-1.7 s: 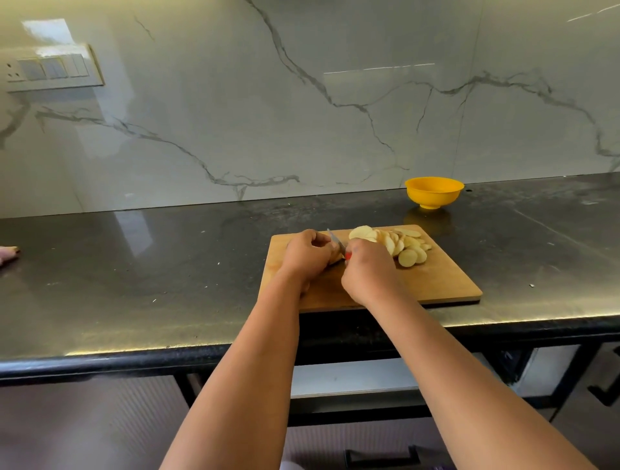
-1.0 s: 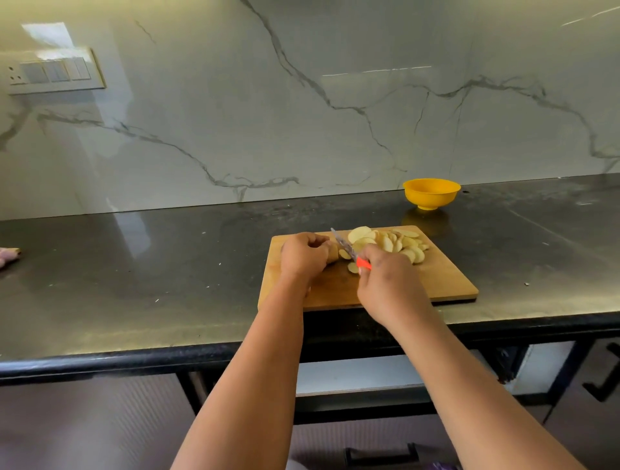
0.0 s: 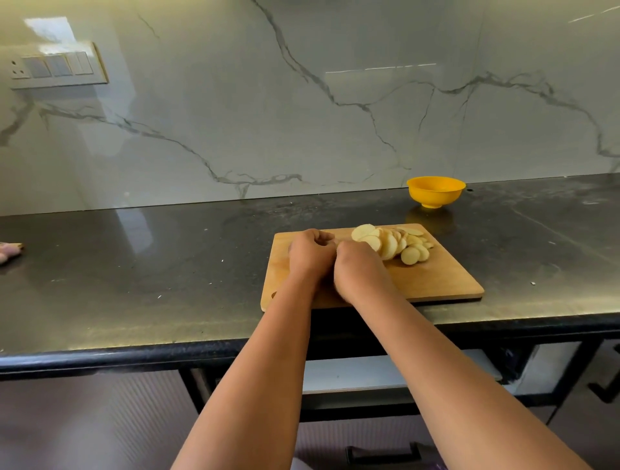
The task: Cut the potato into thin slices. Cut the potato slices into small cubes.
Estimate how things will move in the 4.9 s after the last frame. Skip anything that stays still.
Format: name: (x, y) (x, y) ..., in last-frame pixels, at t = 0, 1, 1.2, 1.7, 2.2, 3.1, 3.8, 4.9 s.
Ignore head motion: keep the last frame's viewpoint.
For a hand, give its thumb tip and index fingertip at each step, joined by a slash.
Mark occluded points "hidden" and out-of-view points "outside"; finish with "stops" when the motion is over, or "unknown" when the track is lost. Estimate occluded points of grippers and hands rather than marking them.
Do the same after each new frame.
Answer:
knife with red handle: hidden (340, 248) (338, 245) (332, 241) (346, 267) (394, 227) (426, 226) (420, 206)
wooden cutting board: (370, 266) (370, 266) (370, 266) (370, 266) (370, 266) (370, 266) (371, 267) (379, 279)
pile of potato slices: (392, 243) (392, 243) (392, 243) (392, 243) (392, 243) (392, 243) (392, 243) (415, 256)
left hand: (334, 240)/(333, 238) (328, 239)/(332, 239) (328, 240)/(334, 241) (326, 242)/(333, 244) (313, 243)/(318, 236) (333, 241)/(330, 243) (308, 239)/(287, 241) (379, 224)/(359, 237)
right hand: (342, 270)/(343, 250) (351, 262)/(347, 251) (352, 258)/(345, 250) (344, 255)/(338, 249) (367, 298)/(355, 273) (400, 235)/(397, 228) (438, 250)/(441, 241) (429, 219)/(422, 234)

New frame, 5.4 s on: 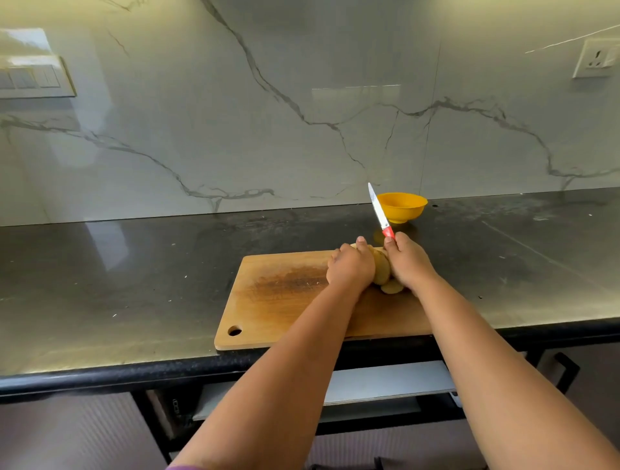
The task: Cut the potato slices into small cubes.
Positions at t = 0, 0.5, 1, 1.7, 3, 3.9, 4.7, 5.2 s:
knife with red handle: (383, 220) (390, 215) (402, 214) (341, 264) (333, 309) (328, 290) (328, 309) (316, 296)
small batch of potato pieces: hidden (342, 276) (338, 277) (303, 288) (307, 283) (307, 286) stops
left hand: (356, 235)/(347, 249) (350, 273)/(332, 263) (334, 276)/(328, 275) (313, 293)/(300, 280) (311, 283)/(302, 277) (309, 283)/(301, 276) (310, 285)/(300, 280) (290, 285)/(299, 283)
right hand: (388, 234)/(387, 248) (394, 232)/(393, 241) (403, 235)/(399, 245) (347, 300)/(341, 271) (352, 335)/(339, 307) (341, 303)/(333, 283) (348, 334)/(331, 310) (331, 314)/(321, 295)

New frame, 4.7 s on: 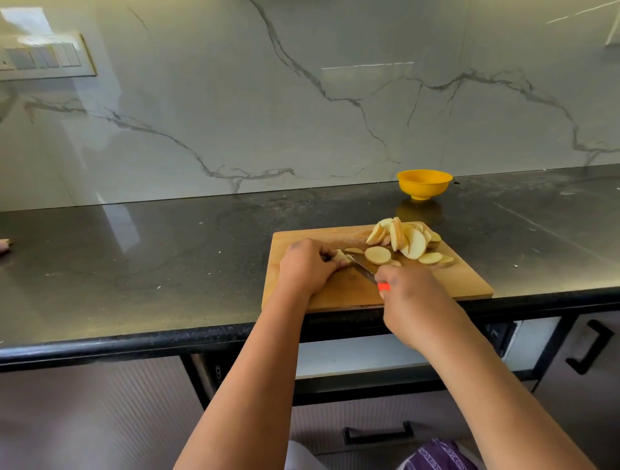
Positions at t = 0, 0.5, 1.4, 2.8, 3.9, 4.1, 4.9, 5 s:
knife with red handle: (370, 277) (357, 265) (374, 270) (350, 281) (374, 238) (380, 226) stops
small batch of potato pieces: (341, 258) (342, 261) (342, 261) (340, 264) (354, 253) (358, 253) (337, 262) (337, 262)
left hand: (346, 257)/(334, 254) (327, 257)/(335, 255) (331, 256)/(333, 254) (328, 255)/(330, 254) (349, 250)/(337, 247) (356, 249)/(352, 238) (359, 247)/(360, 243) (354, 238)/(354, 237)
right hand: (392, 300)/(372, 279) (373, 283)/(362, 265) (392, 292)/(377, 267) (372, 317)/(359, 300) (383, 238)/(378, 232) (387, 237)/(383, 229) stops

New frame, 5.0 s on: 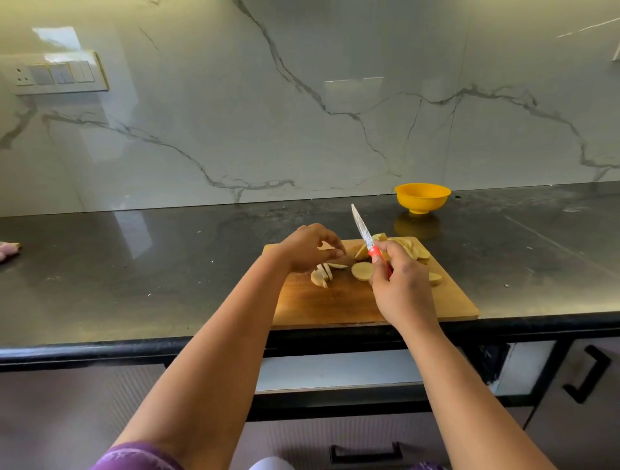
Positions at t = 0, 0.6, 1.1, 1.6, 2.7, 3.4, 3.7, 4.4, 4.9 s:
knife with red handle: (368, 240) (354, 253) (358, 243) (359, 244) (359, 247) (357, 247) (357, 247) (350, 281) (348, 273)
left hand: (341, 251)/(343, 251) (333, 276)/(329, 260) (341, 274)/(343, 272) (346, 261)/(320, 251) (322, 269)/(327, 264) (327, 268)/(337, 266) (335, 266)/(335, 251) (332, 267)/(332, 261) (331, 266)/(331, 265)
right hand: (373, 255)/(372, 242) (364, 256)/(362, 246) (368, 255)/(367, 251) (370, 255)/(368, 254) (369, 256)/(368, 256) (368, 257)/(366, 258) (367, 257)/(366, 256) (361, 291)/(355, 292) (365, 295)/(354, 272)

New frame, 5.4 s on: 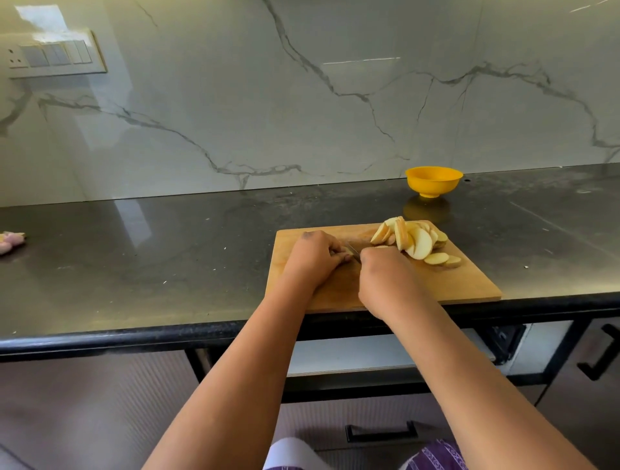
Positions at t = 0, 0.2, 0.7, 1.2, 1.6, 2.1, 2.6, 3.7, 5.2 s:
knife with red handle: (356, 256) (376, 274) (362, 261) (375, 276) (355, 264) (370, 272) (355, 262) (364, 272) (354, 268)
left hand: (347, 252)/(344, 251) (350, 252)/(343, 251) (342, 251)/(343, 249) (343, 254)/(341, 248) (339, 253)/(340, 252) (343, 252)/(341, 252) (320, 261)/(331, 261) (326, 258)/(340, 249) (338, 257)/(339, 260)
right hand: (369, 288)/(363, 259) (396, 302)/(384, 277) (374, 279)/(372, 264) (393, 302)/(385, 279) (369, 283)/(364, 267) (391, 296)/(383, 278) (365, 269)/(364, 266) (381, 285)/(371, 274) (365, 276)/(358, 268)

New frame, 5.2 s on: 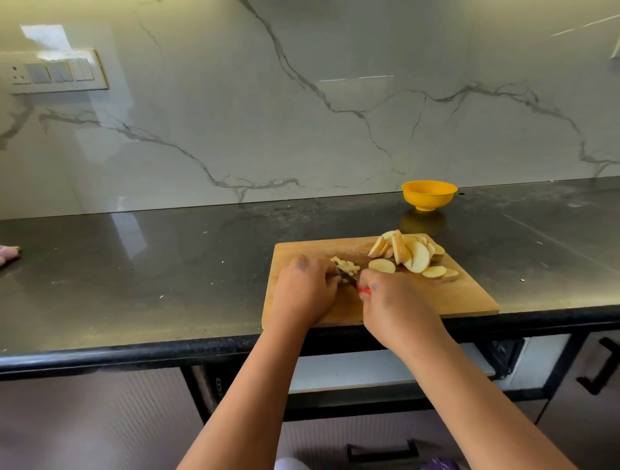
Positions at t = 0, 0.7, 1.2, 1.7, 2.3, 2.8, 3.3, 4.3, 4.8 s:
knife with red handle: (353, 282) (356, 286) (385, 277) (381, 227) (376, 230) (377, 231) (399, 224) stops
small batch of potato pieces: (344, 266) (345, 269) (343, 268) (351, 266) hidden hidden hidden (296, 266) (296, 266)
small stack of round potato slices: (382, 266) (382, 266) (382, 266) (382, 266) (382, 266) (382, 266) (382, 266) (364, 260) (371, 265)
left hand: (337, 271)/(337, 275) (342, 275)/(342, 277) (322, 267)/(335, 267) (355, 261)/(351, 260) (311, 239)/(304, 239) (327, 256)/(329, 262) (347, 233)/(331, 261) (360, 246)/(357, 243) (375, 253)/(360, 253)
right hand: (364, 291)/(357, 282) (367, 301)/(362, 282) (397, 280)/(400, 282) (391, 236)/(391, 236) (387, 238)/(388, 238) (390, 238)/(389, 237) (407, 230)/(405, 233) stops

